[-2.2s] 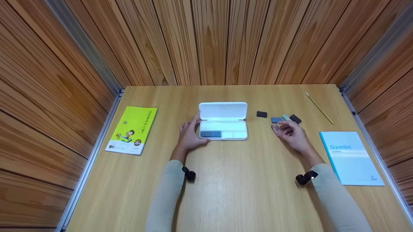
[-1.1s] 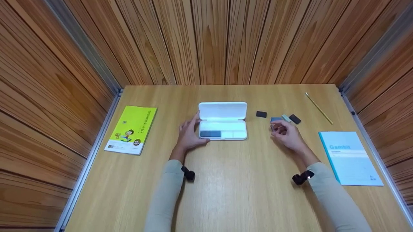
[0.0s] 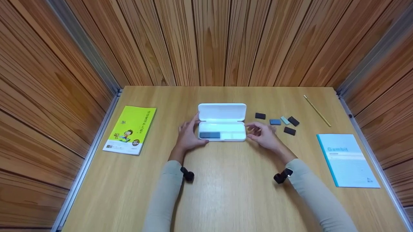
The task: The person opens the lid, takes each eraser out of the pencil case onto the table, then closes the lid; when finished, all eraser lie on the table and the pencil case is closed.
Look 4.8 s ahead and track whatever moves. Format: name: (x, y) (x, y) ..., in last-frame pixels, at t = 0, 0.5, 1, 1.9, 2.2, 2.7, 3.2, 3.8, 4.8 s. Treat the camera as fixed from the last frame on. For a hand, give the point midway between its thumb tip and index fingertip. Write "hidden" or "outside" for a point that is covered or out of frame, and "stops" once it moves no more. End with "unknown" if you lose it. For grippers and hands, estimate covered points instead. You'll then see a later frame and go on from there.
right hand: (249, 131) (236, 131) (227, 134) (222, 137) (220, 136) (220, 136) (220, 138) (219, 136) (221, 135)

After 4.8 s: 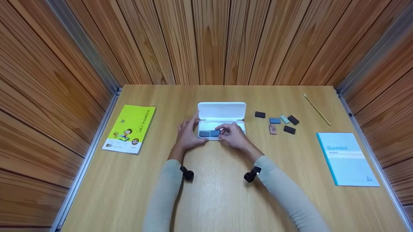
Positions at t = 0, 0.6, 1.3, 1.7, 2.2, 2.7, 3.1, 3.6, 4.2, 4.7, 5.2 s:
blue eraser: (215, 133) (221, 130) (238, 124) (249, 121) (255, 120) stops
right hand: (220, 134) (226, 131) (243, 125) (253, 121) (260, 121) (260, 122) (260, 122) (262, 122) (261, 121) (254, 128) (244, 130)

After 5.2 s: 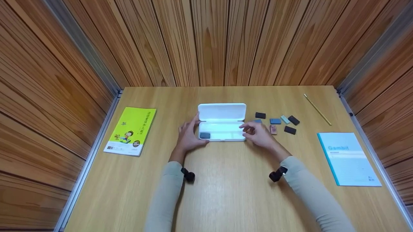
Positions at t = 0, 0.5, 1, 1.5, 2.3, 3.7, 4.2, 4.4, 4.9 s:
right hand: (244, 131) (234, 133) (224, 134) (218, 133) (212, 135) (212, 138) (210, 137) stops

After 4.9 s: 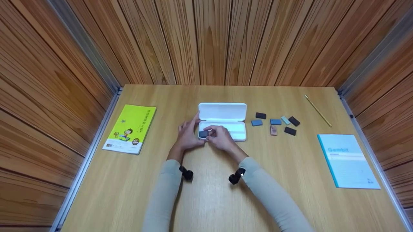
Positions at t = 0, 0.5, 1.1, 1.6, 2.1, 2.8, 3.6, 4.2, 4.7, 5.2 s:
gray eraser: (203, 134) (206, 133) (217, 130) (230, 127) (244, 127) (257, 129) stops
right hand: (208, 135) (211, 133) (222, 130) (235, 128) (249, 127) (262, 129) (265, 129) (266, 126) (262, 121) (256, 112)

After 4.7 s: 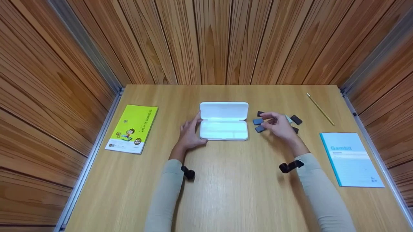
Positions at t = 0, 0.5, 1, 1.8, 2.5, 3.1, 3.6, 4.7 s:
right hand: (264, 120) (258, 111) (250, 107) (245, 110) (242, 113) (242, 118) (241, 127) (241, 134)

